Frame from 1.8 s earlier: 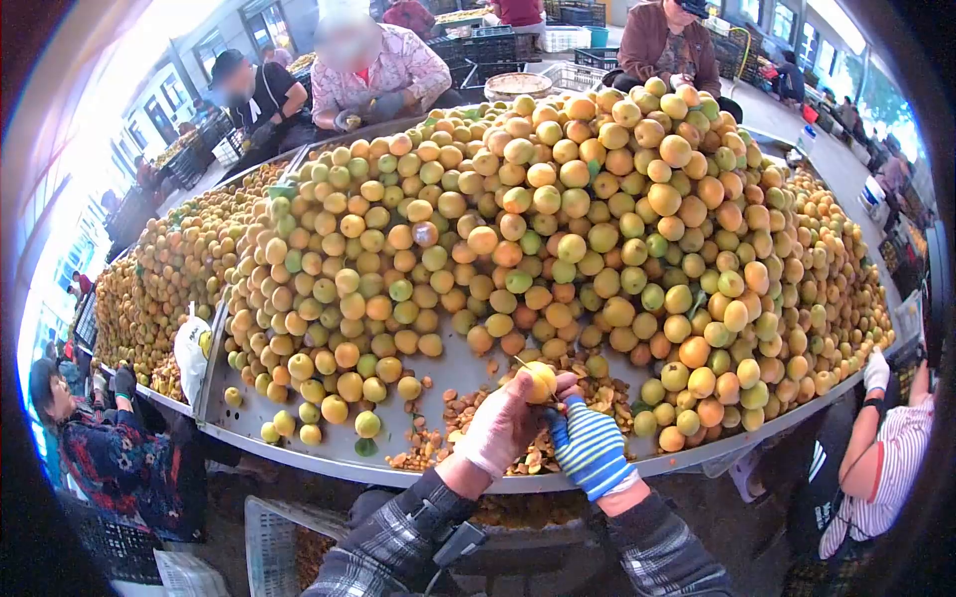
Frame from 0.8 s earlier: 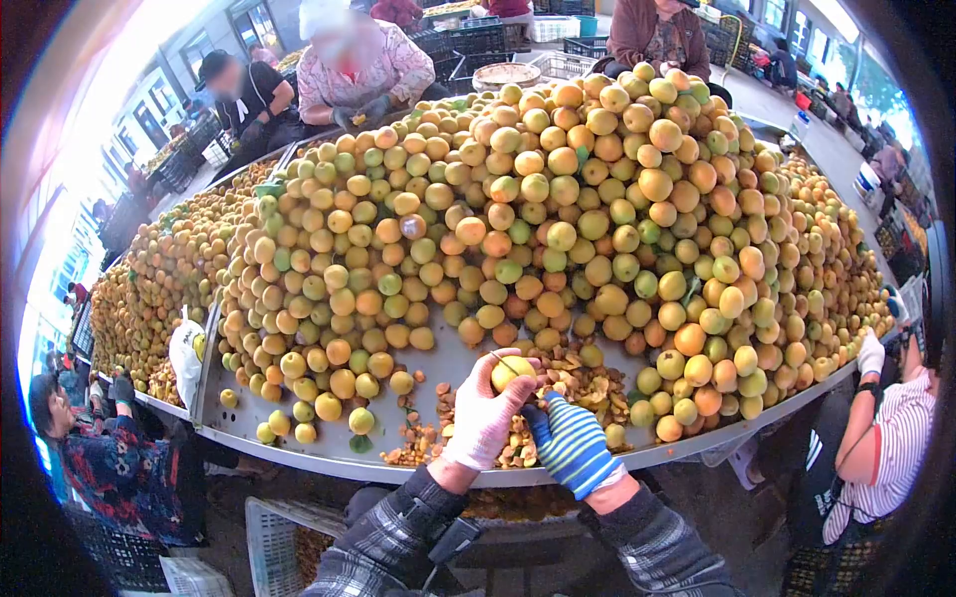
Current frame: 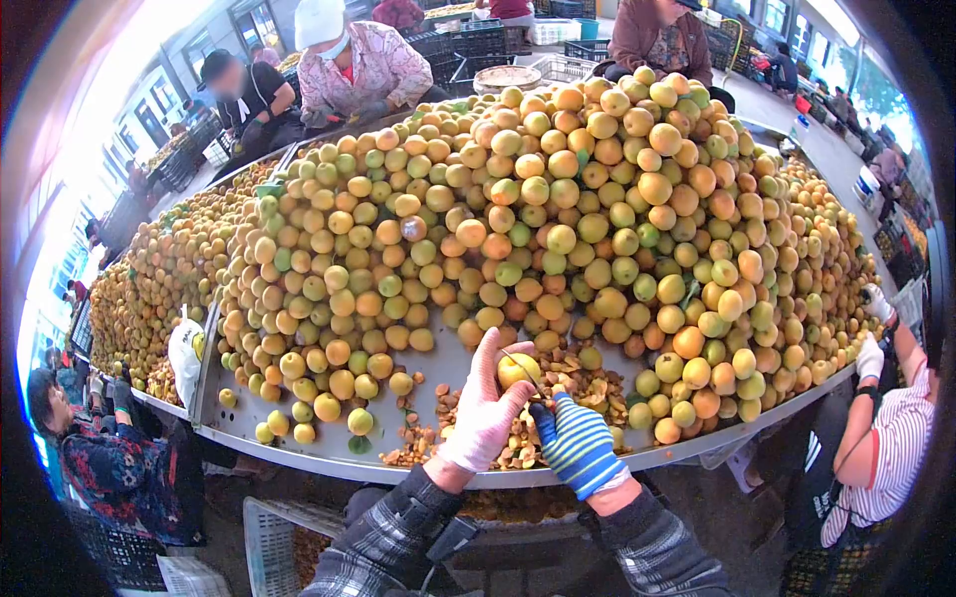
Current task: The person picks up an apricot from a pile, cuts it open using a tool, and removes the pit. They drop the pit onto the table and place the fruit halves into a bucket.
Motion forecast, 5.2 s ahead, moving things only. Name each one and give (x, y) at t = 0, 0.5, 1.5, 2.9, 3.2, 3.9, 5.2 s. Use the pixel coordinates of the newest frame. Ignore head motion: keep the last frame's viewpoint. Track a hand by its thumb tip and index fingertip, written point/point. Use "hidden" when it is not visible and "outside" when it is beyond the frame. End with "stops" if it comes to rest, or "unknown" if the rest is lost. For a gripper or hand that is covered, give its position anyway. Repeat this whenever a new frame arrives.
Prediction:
red-handled curved pitting knife: (538, 393) (534, 389) (580, 375) (581, 373) (684, 353) (673, 361) (551, 405)
yellow-orange apricot: (517, 373) (524, 380) (569, 395) (554, 414) (563, 424) (567, 429) (535, 429)
left hand: (530, 386)/(499, 328) (530, 395)/(514, 335) (559, 397)/(567, 382) (552, 397)/(566, 390) (555, 404)/(570, 402) (566, 409)/(574, 409) (520, 388)/(555, 407)
right hand: (533, 406)/(554, 407) (537, 407)/(532, 440) (564, 395)/(574, 378) (559, 392)/(576, 392) (662, 346)/(648, 394) (648, 351)/(625, 382) (532, 420)/(546, 407)

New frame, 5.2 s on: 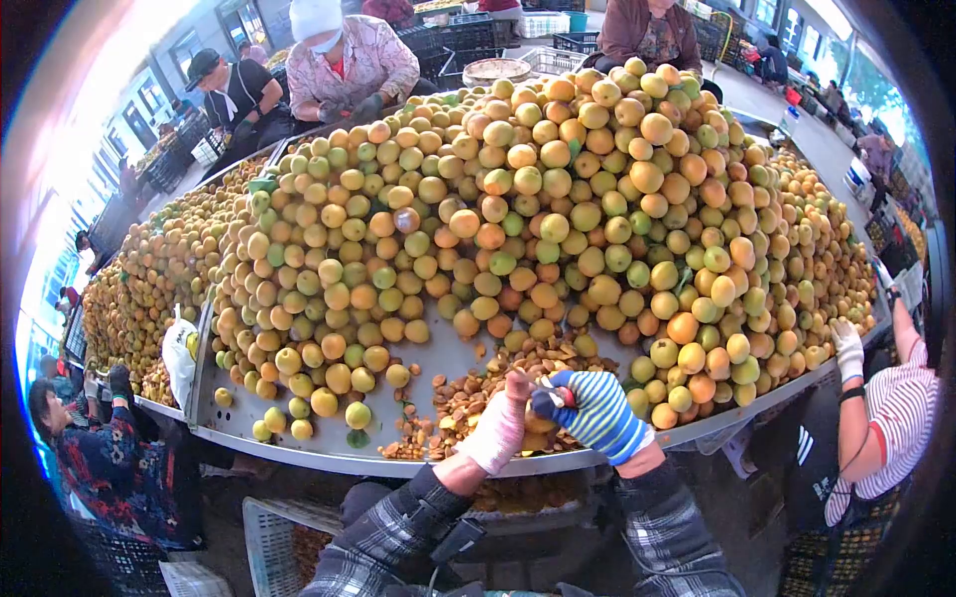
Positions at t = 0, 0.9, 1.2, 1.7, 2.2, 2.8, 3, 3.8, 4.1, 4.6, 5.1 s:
red-handled curved pitting knife: (550, 391) (554, 378) (601, 343) (595, 344) (572, 344) (539, 356) (537, 357) (533, 374) (527, 380) (530, 383) (539, 376)
yellow-orange apricot: (535, 415) (532, 496) (527, 498) hidden hidden hidden hidden hidden hidden hidden hidden
yellow apricot: (465, 324) (465, 324) (465, 324) (465, 322) (490, 345) (517, 371) (513, 373) (516, 383) (508, 370) (513, 370) (516, 363)
left hand: (520, 374)/(554, 394) (534, 455)/(554, 488) (505, 482)/(528, 488) (473, 337)/(454, 316) (487, 357)/(494, 316) (511, 372)/(522, 343) (494, 361)/(518, 357) (502, 361)/(522, 371) (479, 350)/(513, 359) (502, 355)/(524, 361) (533, 373)/(523, 358)
right hand: (531, 407)/(545, 393) (531, 394)/(541, 386) (586, 356)/(599, 354) (589, 360)/(602, 361) (570, 360)/(563, 372) (542, 377)/(541, 379) (538, 379)/(542, 379) (552, 368)/(544, 412) (535, 387)/(524, 409) (535, 397)/(539, 397) (535, 392)/(549, 388)

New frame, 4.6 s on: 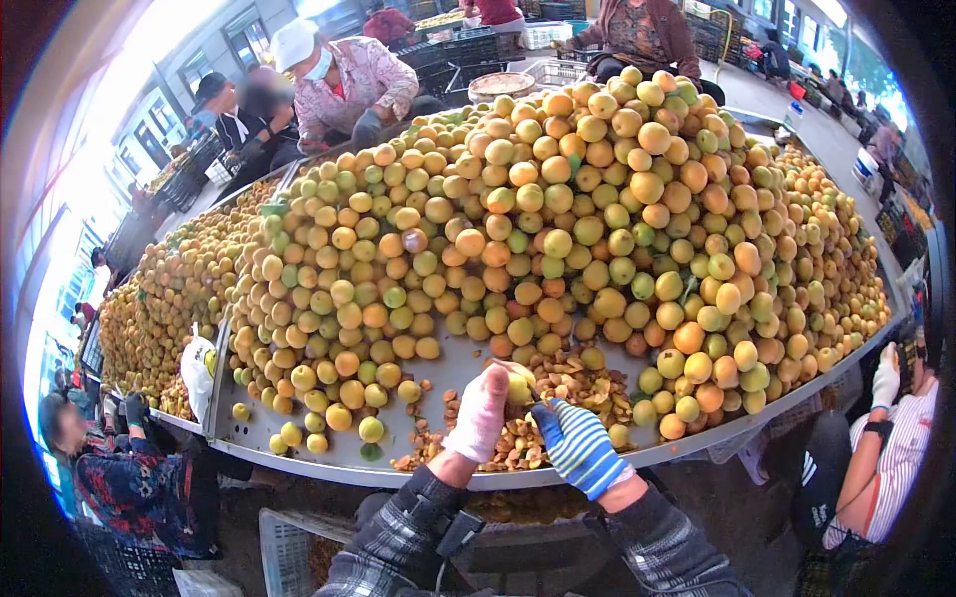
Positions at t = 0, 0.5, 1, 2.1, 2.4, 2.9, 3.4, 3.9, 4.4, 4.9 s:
red-handled curved pitting knife: (535, 397) (543, 390) (547, 389) (534, 389) (530, 387) (565, 385) (594, 352) (589, 360) (656, 370) (643, 353)
yellow apricot: (517, 385) (520, 378) (524, 377) (515, 375) (517, 379) (495, 374) (532, 400) (516, 410) (561, 440) (551, 434)
left hand: (502, 371)/(527, 376) (534, 388)/(527, 373) (534, 385)/(529, 369) (525, 379)/(517, 355) (529, 382)/(522, 360) (482, 367)/(502, 358) (528, 394)/(543, 368) (493, 385)/(521, 377) (539, 402)/(571, 419) (533, 400)/(561, 411)
right hand: (539, 410)/(544, 410) (538, 406)/(553, 401) (542, 404)/(557, 397) (528, 405)/(552, 408) (533, 412)/(534, 415) (538, 412)/(561, 399) (584, 371)/(574, 364) (566, 375)/(562, 382) (620, 362)/(604, 400) (631, 341)/(613, 384)

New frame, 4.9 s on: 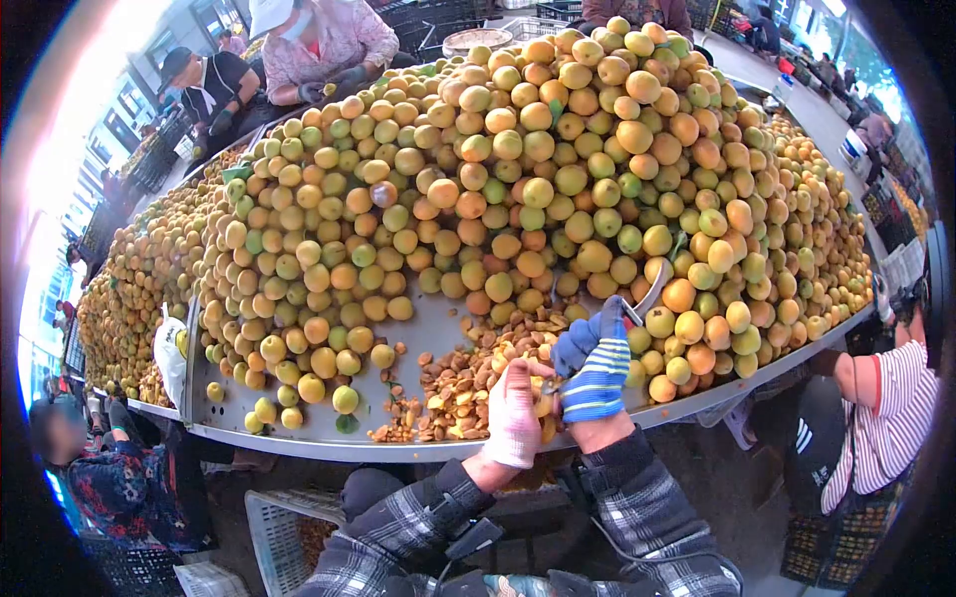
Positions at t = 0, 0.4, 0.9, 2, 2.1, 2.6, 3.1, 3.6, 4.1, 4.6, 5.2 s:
red-handled curved pitting knife: (635, 310) (624, 316) (560, 323) (615, 301) (616, 298) (600, 301) (582, 304) (630, 294) (633, 292) (633, 293) (681, 360)
yellow apricot: (538, 400) (537, 398) (520, 371) hidden hidden hidden hidden hidden hidden hidden hidden
small green apricot: hidden hidden hidden hidden hidden hidden (506, 322) hidden hidden hidden (640, 347)
left hand: (516, 362)/(546, 374) (515, 370)/(546, 376) (480, 347)/(525, 352) (504, 476)/(516, 484) (503, 444)/(494, 448) (512, 297)/(489, 273) (493, 344)/(514, 296) (478, 308)/(476, 303) (539, 243)/(528, 224) (549, 220)/(516, 195) (639, 355)/(632, 321)
right hand: (622, 297)/(603, 344) (613, 298)/(601, 346) (534, 336)/(540, 331) (600, 315)/(602, 326) (604, 314)/(604, 328) (593, 317)/(598, 326) (578, 322)/(566, 327) (611, 314)/(606, 325) (614, 310)/(611, 322) (613, 310)/(609, 327) (690, 353)/(648, 323)

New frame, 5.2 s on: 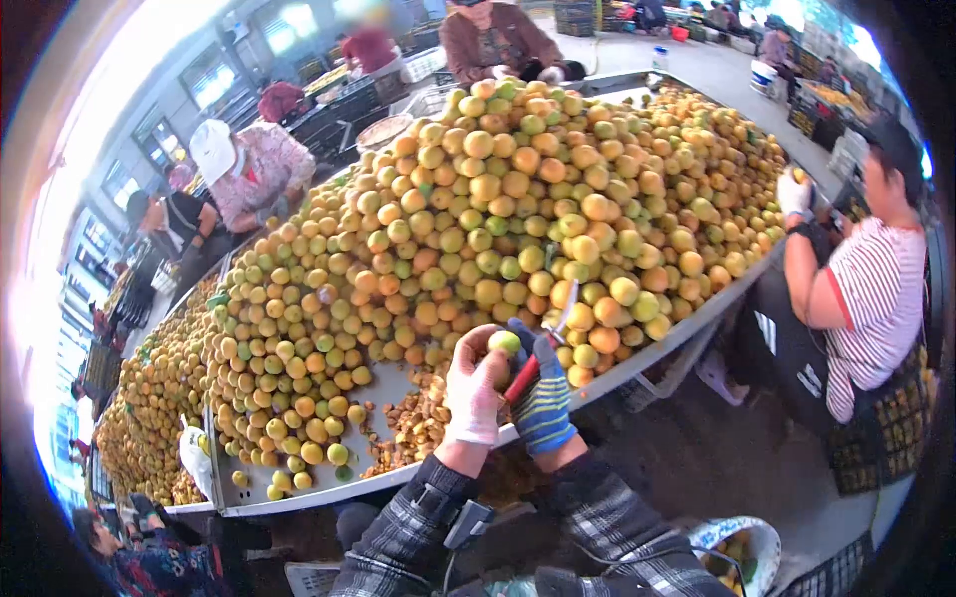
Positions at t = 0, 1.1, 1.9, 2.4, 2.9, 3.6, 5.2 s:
red-handled curved pitting knife: (547, 343) (816, 586) outside (662, 418) (416, 279) (387, 282) hidden
small green apricot: (503, 345) outside hidden hidden hidden hidden hidden
left hand: (499, 350)/(492, 328) (630, 450)/(650, 447) (639, 478)/(646, 475) (423, 451)/(440, 446) (357, 377)/(371, 369) (361, 380)/(373, 372) (383, 398)/(398, 391)
right hand: (546, 336)/(511, 325) (813, 588)/(799, 587) outside (662, 446)/(665, 436) (409, 305)/(423, 295) (403, 297)/(407, 276) outside

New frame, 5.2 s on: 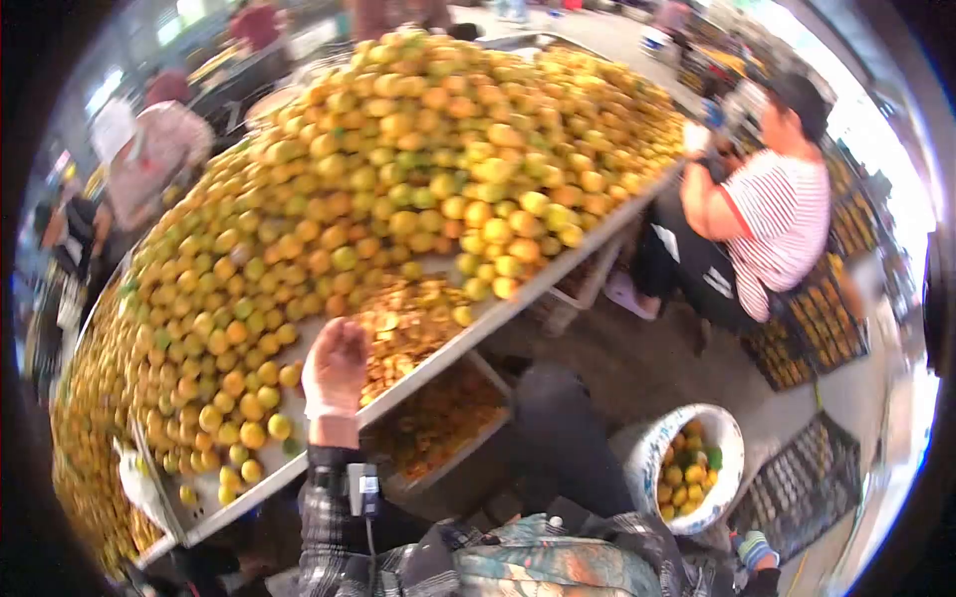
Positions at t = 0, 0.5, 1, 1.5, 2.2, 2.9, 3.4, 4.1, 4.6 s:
red-handled curved pitting knife: hidden (507, 260) (327, 253) (344, 270) (357, 301) (346, 301) (354, 310) (362, 314) (369, 315)
left hand: (325, 333)/(338, 323) (289, 334)/(299, 326) (295, 321)/(305, 312) (324, 306)/(326, 296) (309, 316)/(323, 296) (323, 307)/(326, 298) (302, 309)/(321, 286) (306, 307)/(316, 286) (329, 301)/(325, 279)
right hand: (732, 536)/(737, 540) (492, 287)/(499, 261) (337, 266)/(348, 246) (339, 285)/(348, 293) (365, 317)/(370, 322) (358, 299)/(367, 329) (365, 315)/(369, 330) (370, 330)/(379, 326) (372, 329)/(383, 326)

